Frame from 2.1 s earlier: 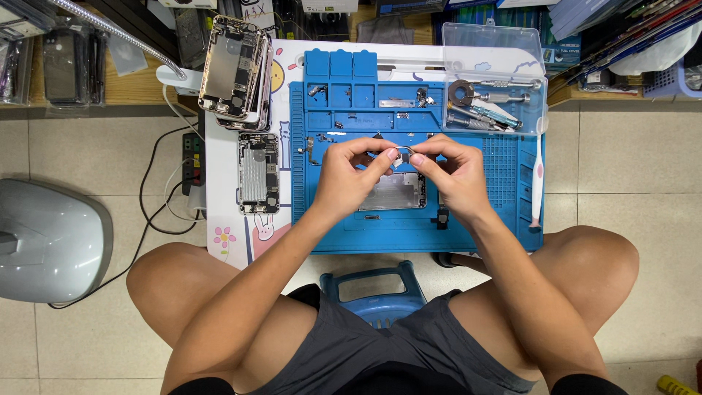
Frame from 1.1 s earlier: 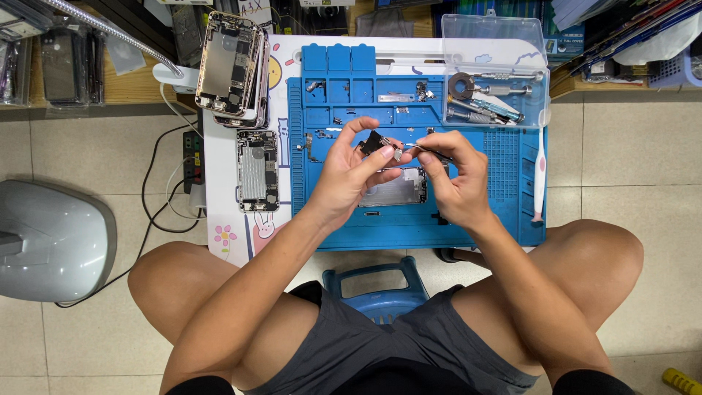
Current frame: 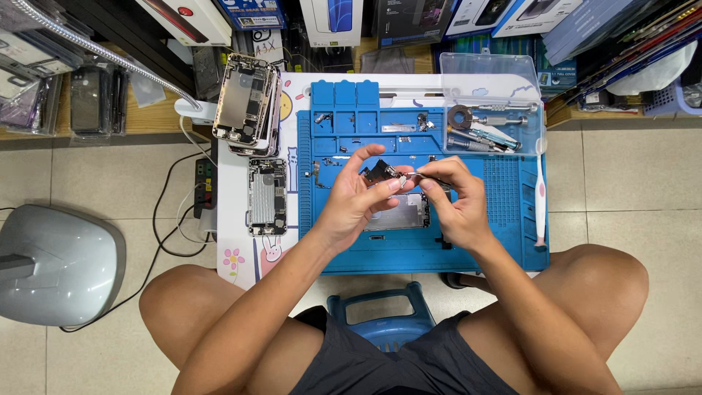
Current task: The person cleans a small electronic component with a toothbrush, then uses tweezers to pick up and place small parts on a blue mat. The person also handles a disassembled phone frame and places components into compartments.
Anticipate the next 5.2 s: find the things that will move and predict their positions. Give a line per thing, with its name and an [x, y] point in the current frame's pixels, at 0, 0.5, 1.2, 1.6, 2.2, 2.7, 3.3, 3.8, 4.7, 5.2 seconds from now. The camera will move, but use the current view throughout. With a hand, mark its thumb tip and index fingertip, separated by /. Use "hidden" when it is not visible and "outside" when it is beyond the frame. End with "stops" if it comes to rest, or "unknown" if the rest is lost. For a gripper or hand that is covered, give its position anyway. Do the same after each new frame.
small black flex-cable component: [383, 172] [383, 171] [384, 179] [384, 180] stops
left hand: [396, 184]/[385, 151] [397, 184]/[385, 151] [399, 190]/[390, 158] [405, 192]/[406, 166] [406, 190]/[406, 174] [407, 191]/[407, 172] [408, 192]/[407, 174] [404, 188]/[407, 175] [409, 191]/[409, 181] [408, 193]/[407, 180]

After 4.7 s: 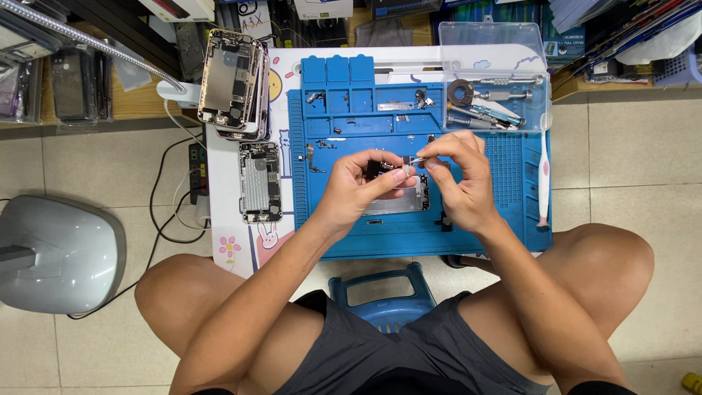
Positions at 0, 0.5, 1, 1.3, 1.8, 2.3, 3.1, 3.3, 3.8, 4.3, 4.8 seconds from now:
right hand: [429, 157]/[418, 157] [427, 157]/[416, 157] [426, 158]/[415, 158] [427, 158]/[416, 158] [426, 159]/[415, 159] [426, 159]/[415, 159] [427, 158]/[416, 160] [427, 159]/[415, 159] [428, 167]/[424, 157] [425, 169]/[418, 162] [421, 169]/[416, 164]

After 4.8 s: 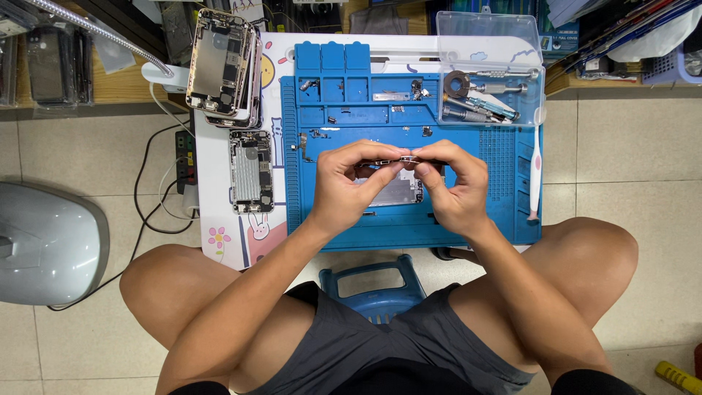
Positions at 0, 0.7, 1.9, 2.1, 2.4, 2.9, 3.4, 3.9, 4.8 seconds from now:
small black flex-cable component: [380, 163] [378, 161] [376, 159] [376, 159] [376, 159] [377, 161] [377, 161] [378, 160] [388, 183]
curved metal tweezers: [423, 161] [425, 158] [424, 158] [424, 158] [424, 158] [424, 158] [423, 160] [445, 152] [487, 176]
left hand: [401, 165]/[401, 154] [400, 162]/[398, 150] [400, 162]/[397, 150] [398, 162]/[396, 150] [399, 162]/[396, 150] [400, 163]/[397, 152] [400, 163]/[397, 152] [400, 164]/[395, 142] [400, 193]/[410, 175]
right hand: [418, 160]/[413, 155] [421, 159]/[415, 153] [421, 158]/[415, 152] [418, 160]/[414, 154] [421, 157]/[417, 152] [418, 157]/[414, 151] [415, 159]/[411, 153] [438, 151]/[433, 145] [483, 179]/[489, 172]

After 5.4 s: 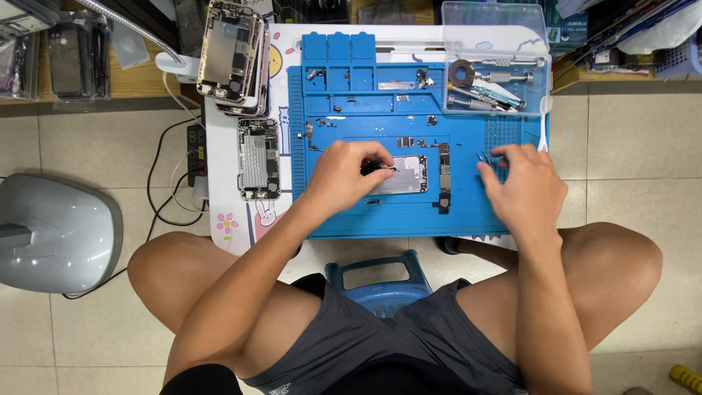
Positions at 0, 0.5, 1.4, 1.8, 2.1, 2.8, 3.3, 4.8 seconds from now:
small black flex-cable component: [374, 166] [320, 188] [313, 179] stops
curved metal tweezers: [490, 162] [482, 168] [459, 155] [466, 151] [473, 143] [387, 113] [385, 108] [426, 143]
empty silver phone frame: [397, 176] [397, 176] [401, 176] [402, 178] [400, 180] [332, 104] [323, 101] [385, 185]
left hand: [385, 174]/[391, 162] [326, 193]/[326, 183] [386, 184]/[392, 170] [386, 183]/[398, 168] [388, 186]/[402, 175] [321, 96]/[286, 27] [300, 86]/[285, 45] [392, 146]/[396, 134]
right hand: [482, 166]/[492, 156] [480, 173]/[486, 172] [452, 154]/[449, 148] [459, 146]/[452, 139] [465, 139]/[462, 123] [372, 107]/[369, 103] [365, 104]/[366, 101] [415, 136]/[410, 131]

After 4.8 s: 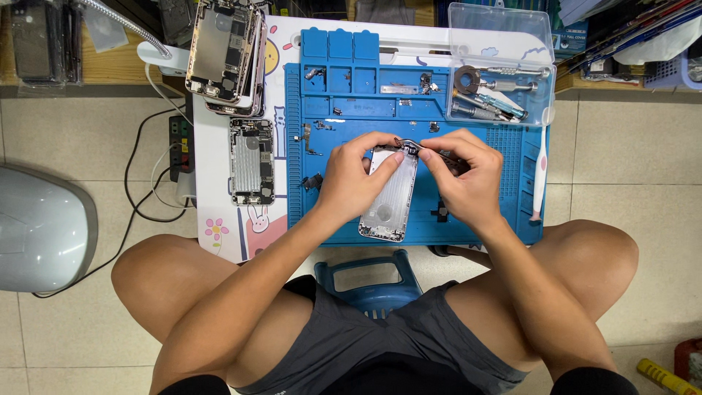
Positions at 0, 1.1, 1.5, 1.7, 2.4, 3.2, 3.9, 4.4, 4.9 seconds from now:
left hand: [398, 154]/[403, 142] [393, 151]/[400, 144] [391, 154]/[396, 149] [392, 155]/[397, 148] [386, 156]/[382, 128] [383, 146]/[393, 140] stops

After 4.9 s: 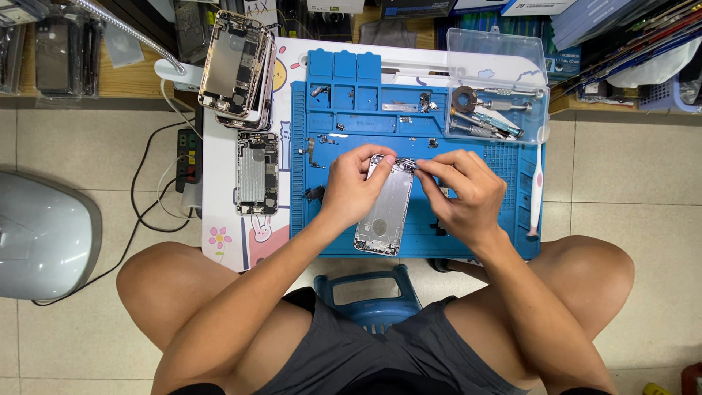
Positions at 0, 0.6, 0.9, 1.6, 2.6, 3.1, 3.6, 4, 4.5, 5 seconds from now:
left hand: [387, 161]/[394, 156] [388, 165]/[395, 155] [388, 164]/[395, 156] [386, 162]/[395, 155] [386, 162]/[395, 157] [389, 162]/[396, 156] [387, 162]/[396, 155] [384, 163]/[396, 156] [389, 168]/[402, 160] [396, 180]/[407, 164]

